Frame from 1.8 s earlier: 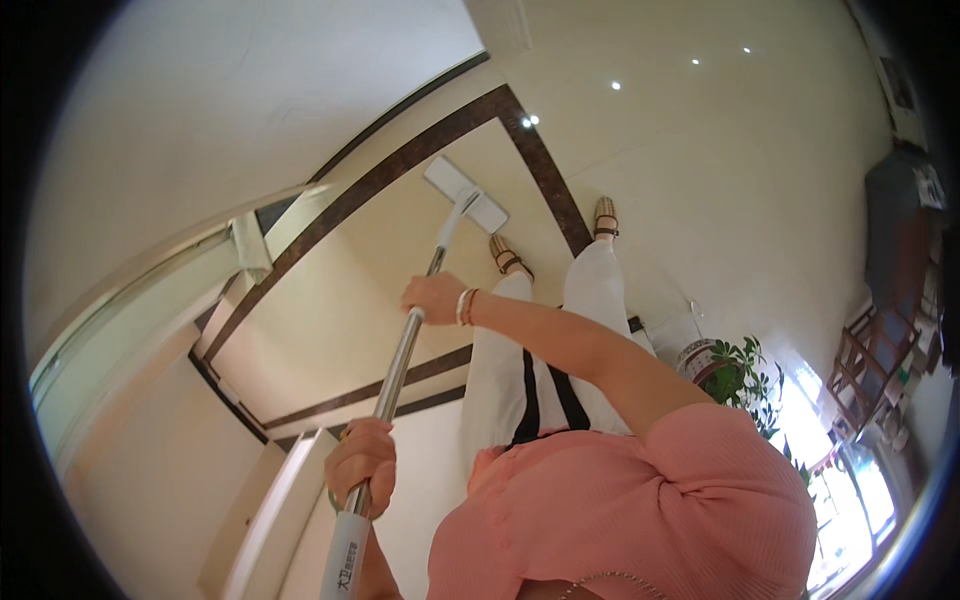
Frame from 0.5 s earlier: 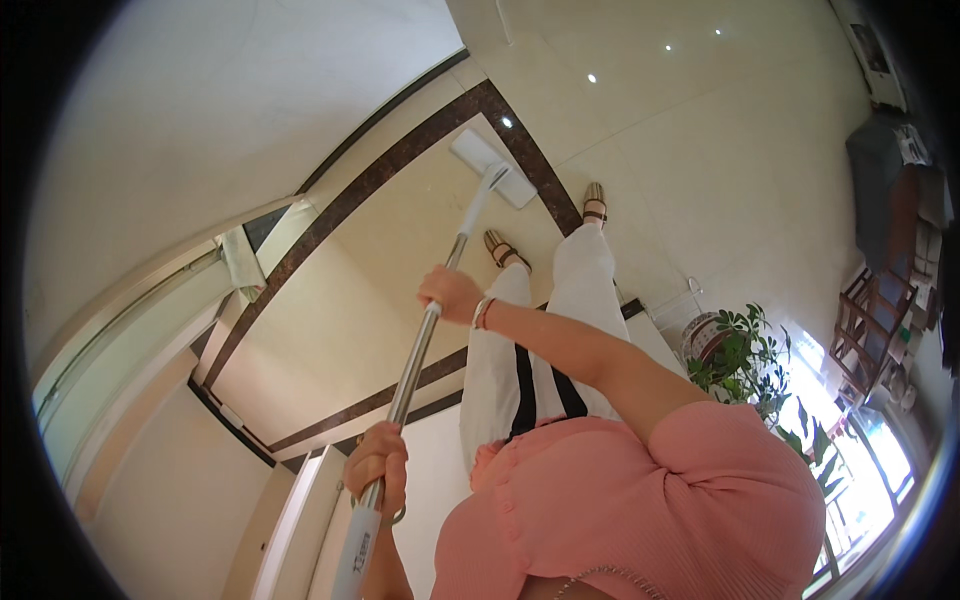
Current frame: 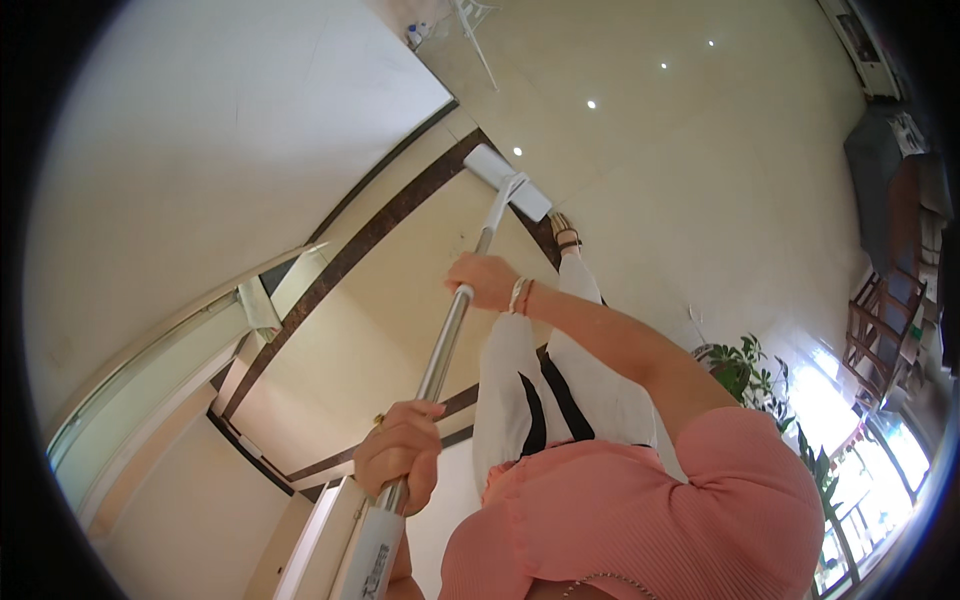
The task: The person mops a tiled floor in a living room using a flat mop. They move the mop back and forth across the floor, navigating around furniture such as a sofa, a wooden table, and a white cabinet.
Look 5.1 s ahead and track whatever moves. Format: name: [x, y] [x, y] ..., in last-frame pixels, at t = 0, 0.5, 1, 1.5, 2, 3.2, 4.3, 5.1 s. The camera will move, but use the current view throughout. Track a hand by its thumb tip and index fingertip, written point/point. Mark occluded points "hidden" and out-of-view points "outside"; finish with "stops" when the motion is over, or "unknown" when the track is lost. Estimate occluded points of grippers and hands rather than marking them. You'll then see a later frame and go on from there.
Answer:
white flat mop with metal pole: [458, 310] [574, 89] [490, 206] [379, 361] [538, 254] [474, 300] [642, 268] [630, 263]
left hand: [427, 440]/[425, 465] [580, 116]/[577, 143] [438, 289]/[443, 322] [315, 456]/[331, 477] [481, 359]/[483, 385] [392, 385]/[395, 414] [633, 330]/[624, 350] [628, 327]/[612, 359]
right hand: [460, 288]/[464, 289] [554, 97]/[556, 99] [490, 202]/[484, 200] [388, 339]/[388, 340] [525, 242]/[521, 241] [466, 278]/[468, 279] [621, 255]/[619, 252] [596, 242]/[596, 244]

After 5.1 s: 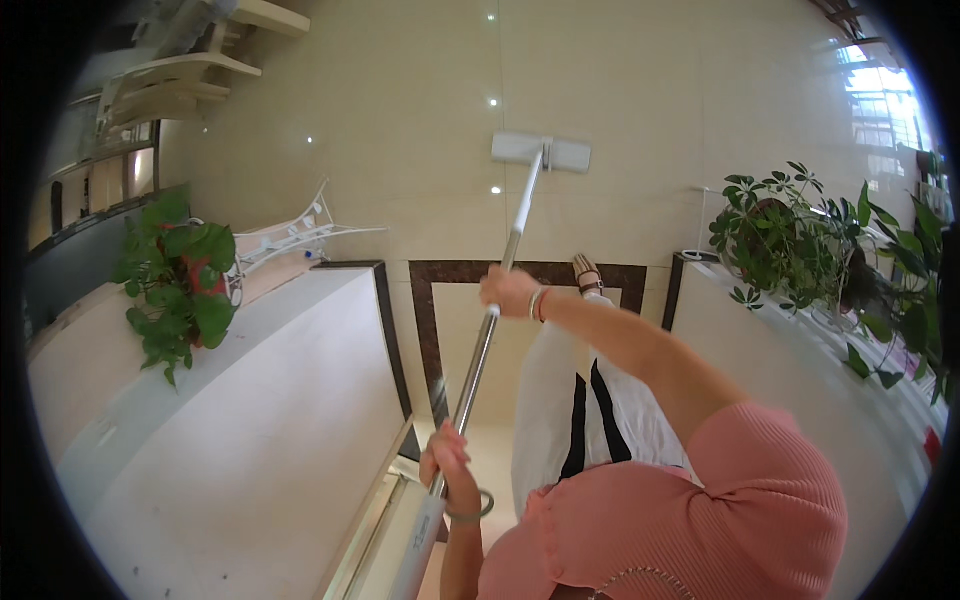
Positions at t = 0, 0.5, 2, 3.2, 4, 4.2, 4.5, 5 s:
white flat mop with metal pole: [489, 325] [451, 416] outside [460, 405] [588, 191] [612, 166] [592, 240] [487, 442]
left hand: [438, 441]/[457, 459] [415, 515]/[422, 528] outside [394, 496]/[415, 520] [585, 290]/[596, 319] [626, 229]/[633, 257] [578, 349]/[590, 372] [454, 540]/[468, 552]
right hand: [491, 304]/[493, 305] [456, 381]/[459, 380] [466, 4]/outside [473, 379]/[475, 374] [576, 187]/[574, 183] [597, 162]/[594, 155] [580, 225]/[576, 222] [496, 411]/[494, 409]

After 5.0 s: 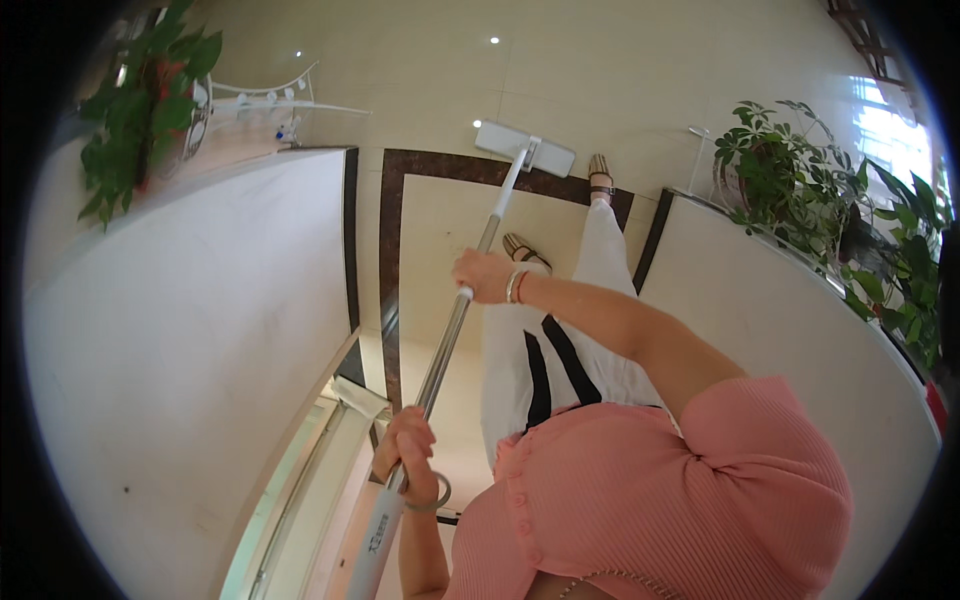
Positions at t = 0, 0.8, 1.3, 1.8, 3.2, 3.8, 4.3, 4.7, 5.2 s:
white flat mop with metal pole: [459, 309] [513, 282] [626, 186] [613, 263] [647, 357] [640, 358] [629, 355] [615, 360] [593, 375]
left hand: [404, 431]/[422, 456] [453, 416]/[468, 441] [605, 282]/[609, 311] [582, 364]/[581, 388] [641, 443]/[626, 453] [647, 441]/[620, 451] [633, 419]/[621, 432] [647, 440]/[632, 458] [633, 457]/[627, 474]
right hand: [467, 290]/[465, 287] [519, 269]/[522, 267] [612, 182]/[612, 181] [597, 246]/[602, 243] [624, 304]/[628, 309] [608, 316]/[614, 323] [604, 322]/[612, 327] [568, 324]/[576, 327] [546, 337]/[555, 339]

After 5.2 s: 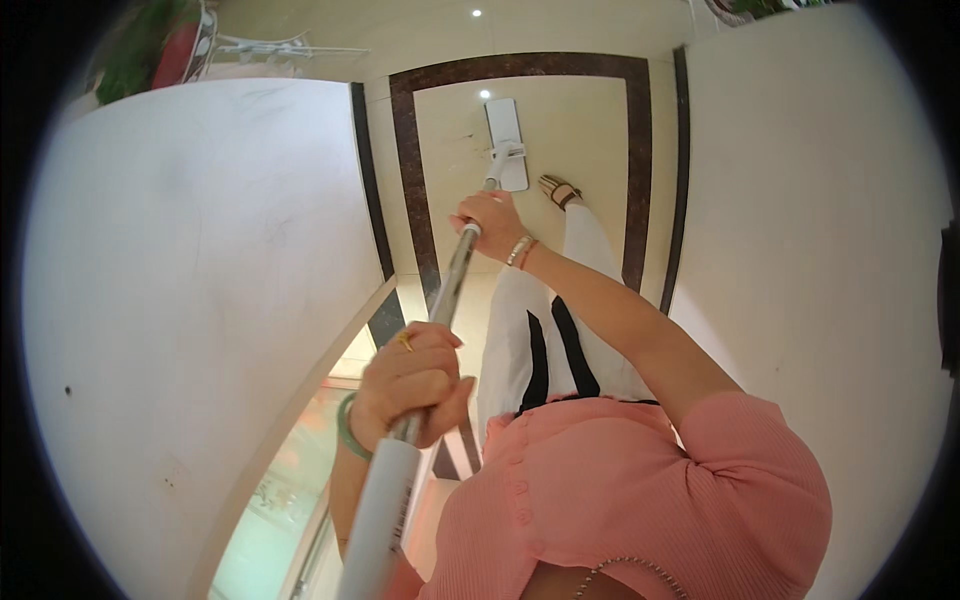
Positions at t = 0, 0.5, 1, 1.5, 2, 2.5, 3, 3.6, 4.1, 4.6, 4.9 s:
white flat mop with metal pole: [465, 246] [532, 159] [440, 254] [386, 340] [412, 413] [381, 353] [342, 247] [383, 369] [407, 416] [369, 245] [365, 188]
left hand: [464, 379]/[424, 402] [518, 257]/[484, 283] [417, 370]/[405, 397] [359, 433]/[364, 451] [389, 492]/[397, 504] [360, 447]/[366, 458] [315, 325]/[326, 342] [369, 452]/[381, 461] [381, 494]/[395, 502] [327, 341]/[344, 349] [316, 264]/[327, 270]
right hand: [452, 219]/[467, 224] [528, 146]/[542, 144] [468, 240]/[468, 237] [418, 314]/[416, 313] [438, 389]/[439, 389] [418, 322]/[416, 322] [378, 216]/[377, 215] [411, 345]/[409, 344] [437, 393]/[437, 387] [409, 218]/[407, 216] [403, 163]/[403, 161]

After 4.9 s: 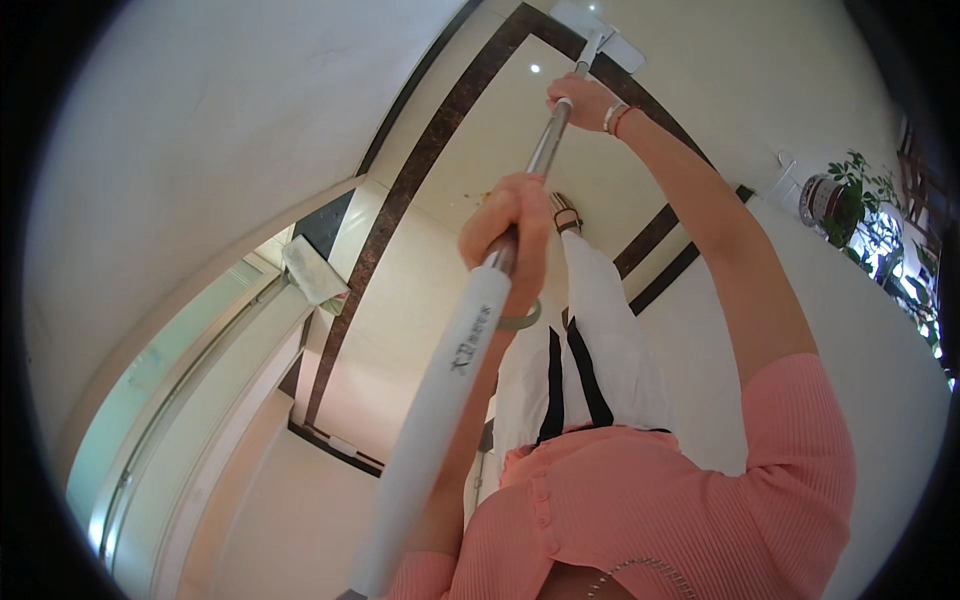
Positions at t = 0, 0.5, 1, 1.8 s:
white flat mop with metal pole: [557, 122] [462, 256] [411, 372] [696, 170]
left hand: [531, 197]/[536, 216] [401, 384]/[416, 405] [366, 480]/[384, 496] [729, 250]/[717, 275]
right hand: [554, 111]/[554, 108] [472, 232]/[470, 230] [418, 341]/[422, 337] [661, 153]/[662, 150]

